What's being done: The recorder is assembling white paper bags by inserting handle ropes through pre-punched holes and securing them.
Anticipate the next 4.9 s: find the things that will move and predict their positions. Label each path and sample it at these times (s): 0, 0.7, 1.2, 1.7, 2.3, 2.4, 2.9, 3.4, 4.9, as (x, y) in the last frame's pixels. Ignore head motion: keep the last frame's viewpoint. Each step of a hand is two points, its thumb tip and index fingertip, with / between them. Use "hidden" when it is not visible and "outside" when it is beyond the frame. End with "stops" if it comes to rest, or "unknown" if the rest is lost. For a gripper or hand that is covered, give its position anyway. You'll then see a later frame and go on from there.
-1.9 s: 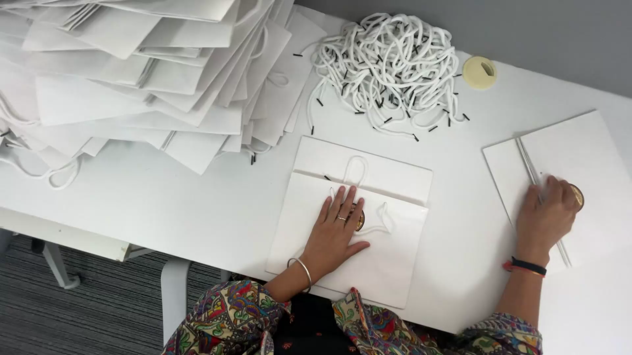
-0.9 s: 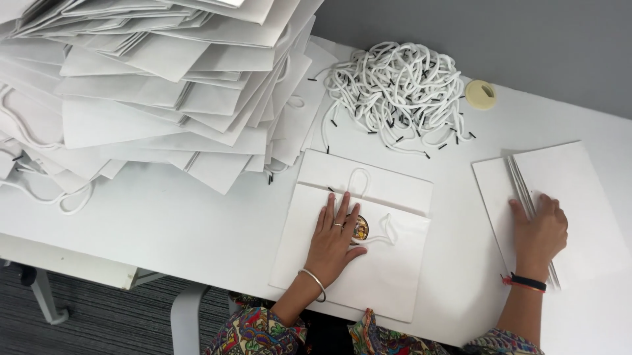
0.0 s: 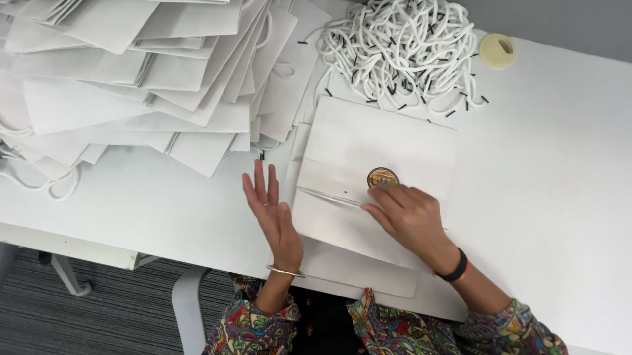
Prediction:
white paper bag with round logo: (375, 182) (373, 176) (374, 164) (374, 164) (374, 164) (374, 164) (374, 164) (373, 163) (381, 157)
white handle rope with black tips: hidden hidden (329, 174) (405, 218) (379, 215) (379, 215) (386, 219) (396, 216) (365, 245)
left hand: (285, 200)/(245, 172) (374, 223)/(359, 178) (332, 188)/(348, 200) (292, 184)/(300, 196) (332, 198)/(347, 209) (334, 199)/(348, 208) (340, 200)/(353, 209) (378, 212)/(380, 201) (366, 207)/(369, 201)
right hand: (364, 206)/(374, 193) (379, 106)/(372, 90) (376, 236)/(369, 235) (521, 240)/(512, 236) (449, 216)/(442, 205) (451, 210)/(443, 202) (448, 211)/(453, 215) (428, 211)/(423, 205) (384, 206)/(381, 202)

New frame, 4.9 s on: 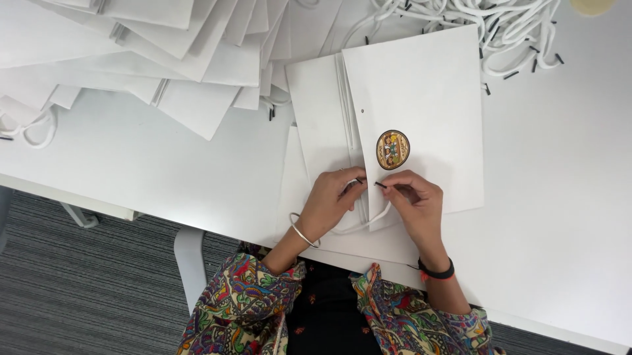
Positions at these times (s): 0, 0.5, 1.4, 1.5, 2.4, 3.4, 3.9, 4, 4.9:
white paper bag with round logo: (395, 133) (392, 135) (394, 135) (393, 136) (387, 135) (383, 148) stops
white handle rope with black tips: (357, 227) (357, 229) (357, 225) (356, 226) (363, 213) (366, 181) (363, 187) (362, 188) hidden
left hand: (367, 186)/(371, 179) (368, 186)/(369, 181) (366, 184)/(361, 180) (363, 179)/(358, 180) (354, 203)/(377, 161) (341, 134)/(338, 102) (351, 128)/(352, 114) (350, 129)/(351, 116) (349, 129)/(346, 129)
right hand: (386, 187)/(385, 182) (384, 189)/(381, 188) (382, 185)/(379, 181) (382, 187)/(379, 182) (370, 190)/(369, 179) (373, 121)/(365, 111) (368, 122)/(365, 115) (368, 122)/(363, 115) (343, 172)/(359, 130)

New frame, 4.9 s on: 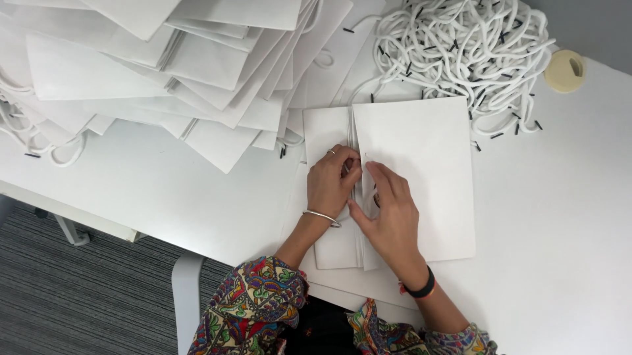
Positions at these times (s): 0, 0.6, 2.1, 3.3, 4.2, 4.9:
white paper bag with round logo: (393, 182) (400, 203) (389, 186) (381, 173) stops
white handle rope with black tips: hidden hidden (481, 130) (400, 161) (406, 162) (396, 157)
left hand: (359, 162)/(357, 162) (372, 245)/(378, 202) (393, 214)/(395, 179) (377, 221)/(378, 213) (375, 220)/(373, 218) (374, 209)/(365, 221)
right hand: (352, 201)/(369, 164) (399, 243)/(374, 217) (549, 154)/(561, 166) (392, 219)/(402, 199) (393, 210)/(398, 192) (385, 158)/(374, 151)

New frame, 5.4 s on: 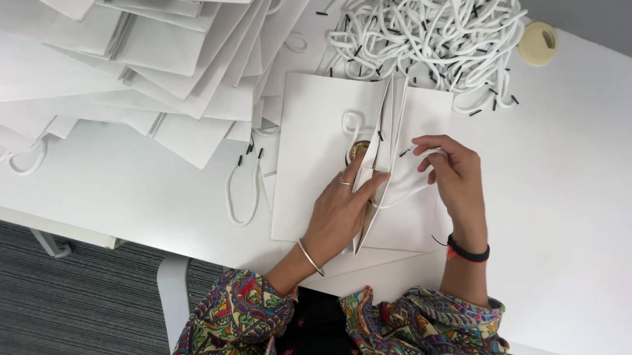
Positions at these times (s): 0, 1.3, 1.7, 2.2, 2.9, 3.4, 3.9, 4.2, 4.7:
white handle rope with black tips: (353, 122) (353, 122) (353, 122) (353, 122) (353, 122) (353, 122) (353, 122) (353, 122) (314, 179)
white handle rope with black tips: (427, 179) (415, 172) (413, 174) (407, 187) (391, 199) (397, 193) (404, 188) (408, 184) (468, 183)
left hand: (365, 199)/(385, 174) (368, 205)/(363, 164) (369, 206)/(365, 163) (370, 206)/(365, 165) (373, 206)/(367, 166) (372, 207)/(367, 168) (372, 208)/(367, 168) (372, 209)/(367, 174) (329, 194)/(314, 188)
right hand: (436, 156)/(416, 142) (401, 132)/(406, 126) (405, 130)/(403, 120) (394, 132)/(392, 126) (388, 135)/(391, 119) (392, 142)/(386, 125) (390, 135)/(388, 130) (405, 149)/(406, 130) (478, 169)/(475, 157)

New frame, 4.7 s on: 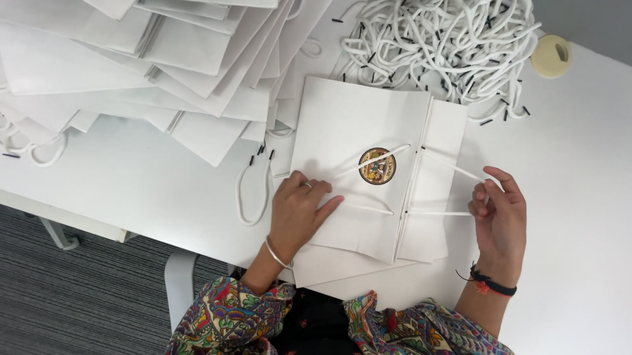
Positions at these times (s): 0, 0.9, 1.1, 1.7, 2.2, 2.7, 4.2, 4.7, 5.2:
white paper bag with round logo: (377, 172) (381, 175) (375, 173) (375, 173) (375, 173) (375, 173) outside outside hidden
white handle rope with black tips: (331, 182) (332, 181) (332, 175) (332, 175) (332, 175) (332, 175) outside hidden hidden
white handle rope with black tips: (479, 195) (463, 201) (455, 206) (455, 206) (455, 206) (455, 206) hidden hidden hidden
left hand: (342, 198)/(327, 191) (332, 202)/(331, 189) (351, 219)/(351, 199) (378, 247)/(383, 203) (379, 249)/(385, 205) (327, 221)/(313, 185) (275, 198)/(283, 196) (277, 194)/(285, 191) (327, 209)/(312, 172)
right hand: (489, 181)/(487, 169) (467, 199)/(467, 193) (458, 201)/(465, 188) unknown

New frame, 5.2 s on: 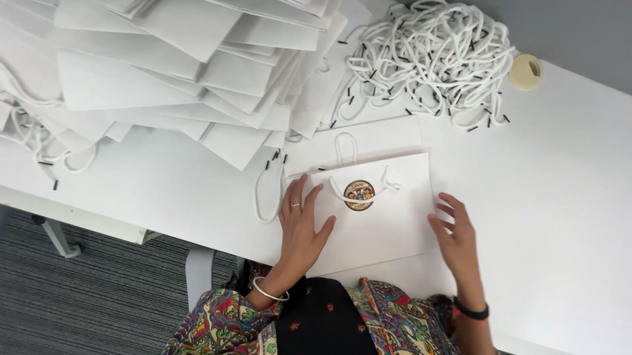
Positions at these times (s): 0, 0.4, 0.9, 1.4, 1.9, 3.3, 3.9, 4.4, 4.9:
white paper bag with round logo: (363, 195) (379, 206) (380, 205) (384, 206) (383, 205) (391, 209) stops
left hand: (333, 217)/(319, 184) (346, 211)/(343, 176) (346, 210)/(350, 183) (348, 204)/(354, 177) (347, 202)/(354, 184) (359, 210)/(364, 197) (373, 232)/(363, 226) (371, 225)/(364, 223) (370, 236)/(361, 236)
right hand: (433, 214)/(443, 192) (399, 204)/(416, 183) (400, 200)/(407, 188) (358, 207)/(368, 204) (354, 206)/(360, 208) (379, 224)/(384, 223) (426, 217)/(430, 213) (481, 199)/(484, 193) (408, 188)/(407, 174)

